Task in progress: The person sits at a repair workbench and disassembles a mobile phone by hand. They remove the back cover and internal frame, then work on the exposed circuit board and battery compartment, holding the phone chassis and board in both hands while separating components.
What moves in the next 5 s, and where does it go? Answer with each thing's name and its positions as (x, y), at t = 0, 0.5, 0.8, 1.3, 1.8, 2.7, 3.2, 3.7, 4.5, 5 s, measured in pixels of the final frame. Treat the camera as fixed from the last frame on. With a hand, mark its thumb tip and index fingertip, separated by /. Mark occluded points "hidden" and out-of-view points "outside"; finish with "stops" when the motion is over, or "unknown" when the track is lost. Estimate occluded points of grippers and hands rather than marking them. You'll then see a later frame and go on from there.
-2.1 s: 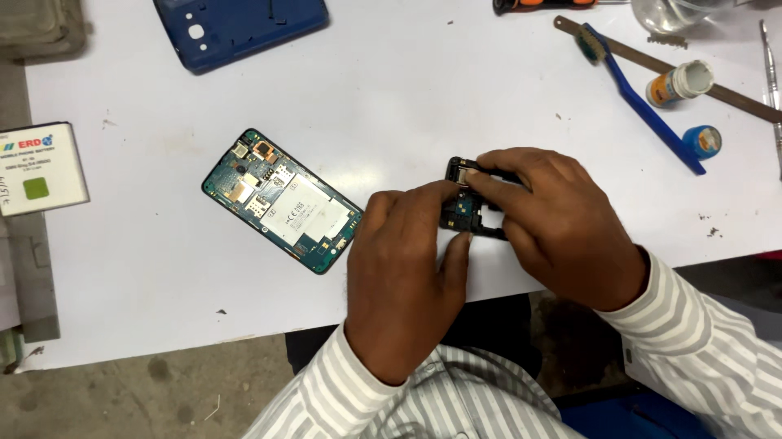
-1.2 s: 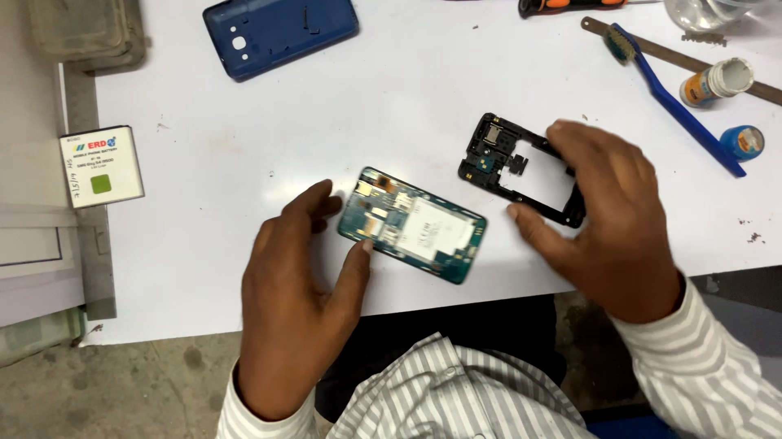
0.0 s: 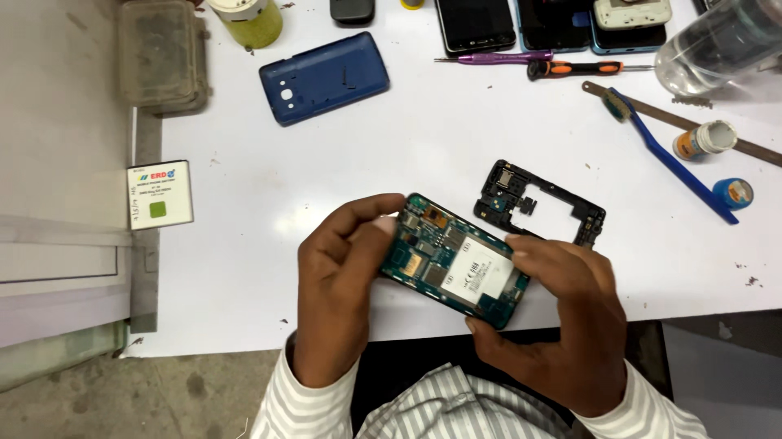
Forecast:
opened phone body with green circuit board: (455, 261) (455, 278) (464, 260) (432, 239) (420, 243) (442, 260) (439, 261) (435, 266) (444, 277) (440, 274)
black plastic phone midframe: (540, 210) (540, 210) (540, 210) (539, 211) (553, 210) (540, 236) (580, 235) (577, 250) (572, 252) (570, 249)
left hand: (383, 226)/(405, 210) (423, 235)/(429, 231) (428, 243)/(442, 230) (421, 251)/(426, 222) (407, 254)/(421, 211) (408, 245)/(476, 233) (392, 248)/(456, 222) (390, 254)/(449, 224) (414, 267)/(459, 235) (410, 260)/(452, 221)
right hand: (475, 318)/(524, 256) (471, 334)/(516, 284) (483, 316)/(532, 268) (543, 255)/(589, 195) (547, 244)/(580, 192) (597, 233)/(537, 213) (642, 244)/(551, 223) (646, 264)/(543, 243) (643, 266)/(537, 243) (642, 265)/(535, 240)

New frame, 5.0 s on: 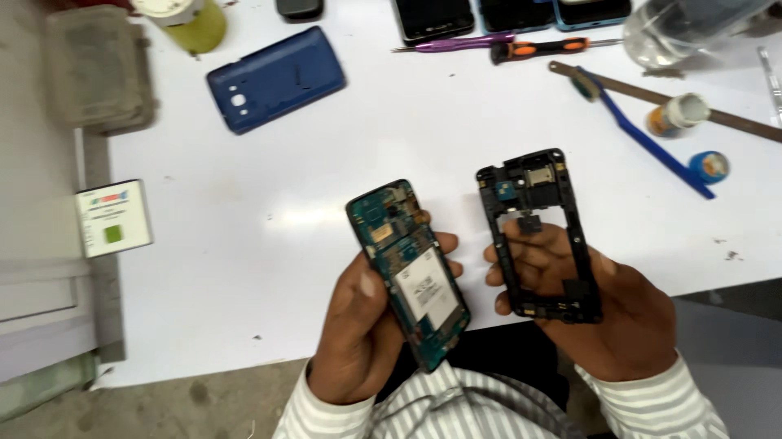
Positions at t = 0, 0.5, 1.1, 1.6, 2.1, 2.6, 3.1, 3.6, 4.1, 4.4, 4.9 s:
opened phone body with green circuit board: (408, 274) (411, 271) (419, 252) (439, 228) (476, 276) (471, 278) (475, 286) (474, 292) (473, 301) (472, 305) (467, 313)
black plastic phone midframe: (540, 237) (512, 239) (542, 165) (534, 166) stops
left hand: (369, 267)/(419, 217) (368, 261)/(422, 219) (380, 260)/(420, 217) (415, 256)/(428, 209) (427, 286)/(443, 255) (429, 309)/(435, 261) (432, 324)/(436, 270) (434, 330)/(432, 270) (434, 339)/(434, 273) (428, 344)/(429, 282) (431, 339)/(430, 279)
right hand: (610, 249)/(508, 229) (554, 257)/(499, 224) (583, 175)/(551, 163) (532, 263)/(522, 236) (564, 220)/(524, 221) (535, 257)/(498, 247) (536, 262)/(505, 246) (538, 263)/(503, 246) (539, 268)/(503, 249) (542, 272)/(501, 254) (533, 277)/(495, 266)

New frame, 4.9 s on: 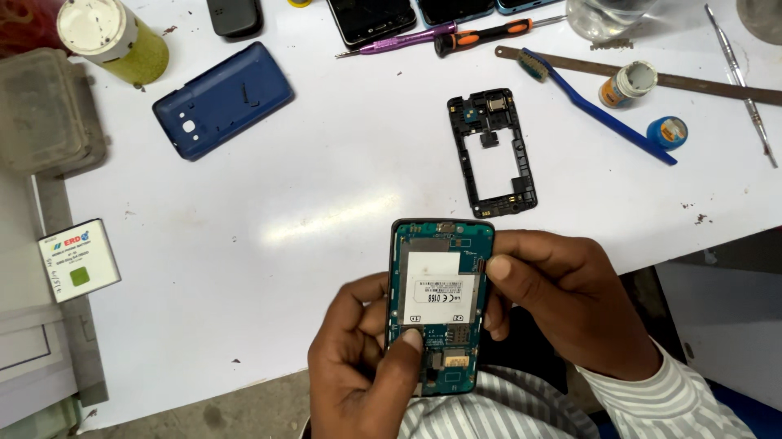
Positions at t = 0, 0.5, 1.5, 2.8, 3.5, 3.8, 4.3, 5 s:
opened phone body with green circuit board: (440, 307) (430, 314) (427, 321) (428, 335) (423, 344) stops
left hand: (406, 338)/(402, 277) (439, 295)/(408, 267) (453, 305)/(413, 290) (458, 324)/(415, 309) (456, 328)/(411, 306) (454, 325)/(408, 304) (453, 328)/(406, 313) (450, 334)/(411, 305)
right hand: (501, 263)/(465, 256) (495, 286)/(463, 270) (477, 304)/(465, 298) (475, 322)/(467, 314) (480, 323)/(465, 333) (488, 322)/(469, 332) (478, 329)/(467, 336) (474, 330)/(464, 327)

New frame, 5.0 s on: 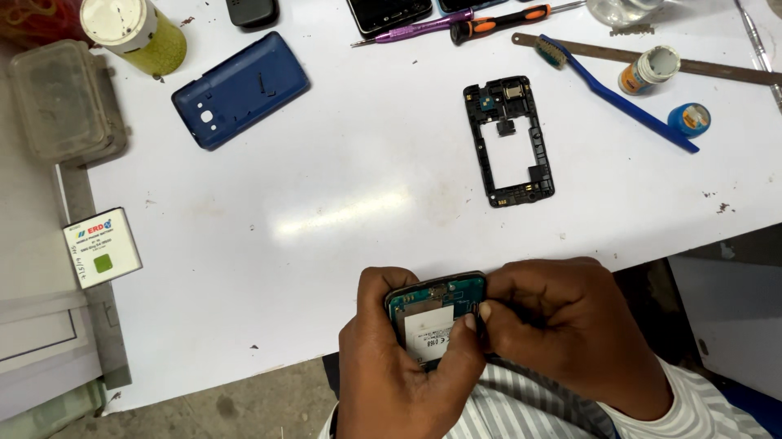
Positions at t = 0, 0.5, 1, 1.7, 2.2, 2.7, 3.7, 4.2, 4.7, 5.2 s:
left hand: (469, 320)/(428, 292) (467, 310)/(432, 286) (466, 313)/(431, 283) (471, 312)/(428, 285) (465, 316)/(428, 288) (458, 318)/(424, 287) (454, 320)/(415, 287) (454, 326)/(417, 295) (454, 326)/(417, 294) (460, 328)/(420, 299)
right hand: (491, 317)/(480, 315) (497, 311)/(477, 307) (500, 310)/(477, 304) (492, 319)/(471, 316) (490, 319)/(471, 319) (490, 317)/(475, 313) (487, 320)/(468, 296) (488, 321)/(470, 310) (491, 317)/(471, 309) (489, 323)/(481, 328)

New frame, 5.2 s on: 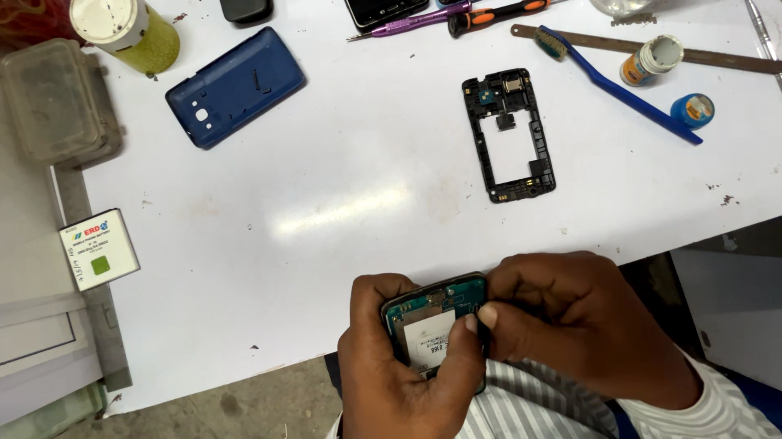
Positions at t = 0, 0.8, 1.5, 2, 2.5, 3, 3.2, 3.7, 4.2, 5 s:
opened phone body with green circuit board: (436, 335) (436, 337) (438, 336) (447, 334) (446, 348) (470, 332) (474, 341) (471, 337) (473, 337) (480, 338)
left hand: (464, 323)/(423, 294) (467, 315)/(431, 297) (467, 321)/(432, 292) (474, 325)/(437, 306) (466, 309)/(428, 276) (453, 311)/(438, 271) (449, 317)/(440, 296) (443, 314)/(434, 300) (455, 308)/(415, 298) (467, 311)/(423, 294)
right hand: (493, 318)/(485, 323) (498, 314)/(482, 307) (497, 315)/(478, 314) (498, 319)/(503, 323) (505, 318)/(481, 298) (504, 296)/(475, 275) (508, 303)/(495, 280) (493, 307)/(483, 294) (498, 302)/(482, 296) (495, 304)/(476, 290)

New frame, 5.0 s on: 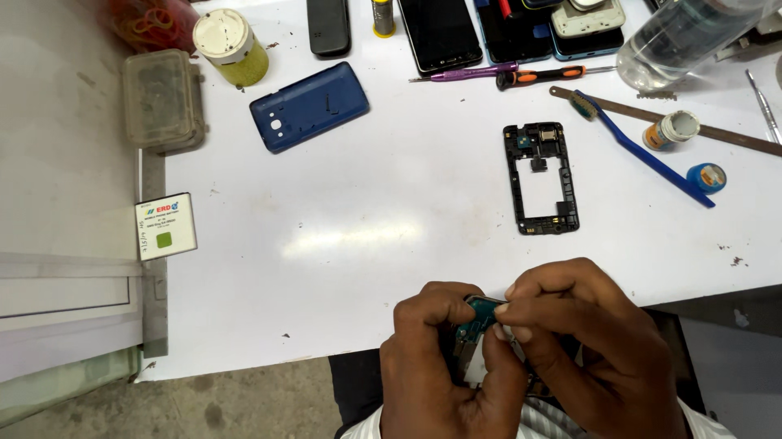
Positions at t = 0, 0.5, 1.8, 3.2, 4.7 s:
opened phone body with green circuit board: (505, 354) (506, 353) (506, 363) (521, 376) (518, 375)
left hand: (495, 328)/(458, 306) (498, 329)/(458, 304) (495, 332)/(457, 310) (477, 339)/(481, 333) (479, 335)/(481, 301)
right hand: (520, 326)/(505, 310) (529, 326)/(519, 312) (531, 325)/(515, 325) (547, 340)/(539, 321) (542, 342)/(533, 326)

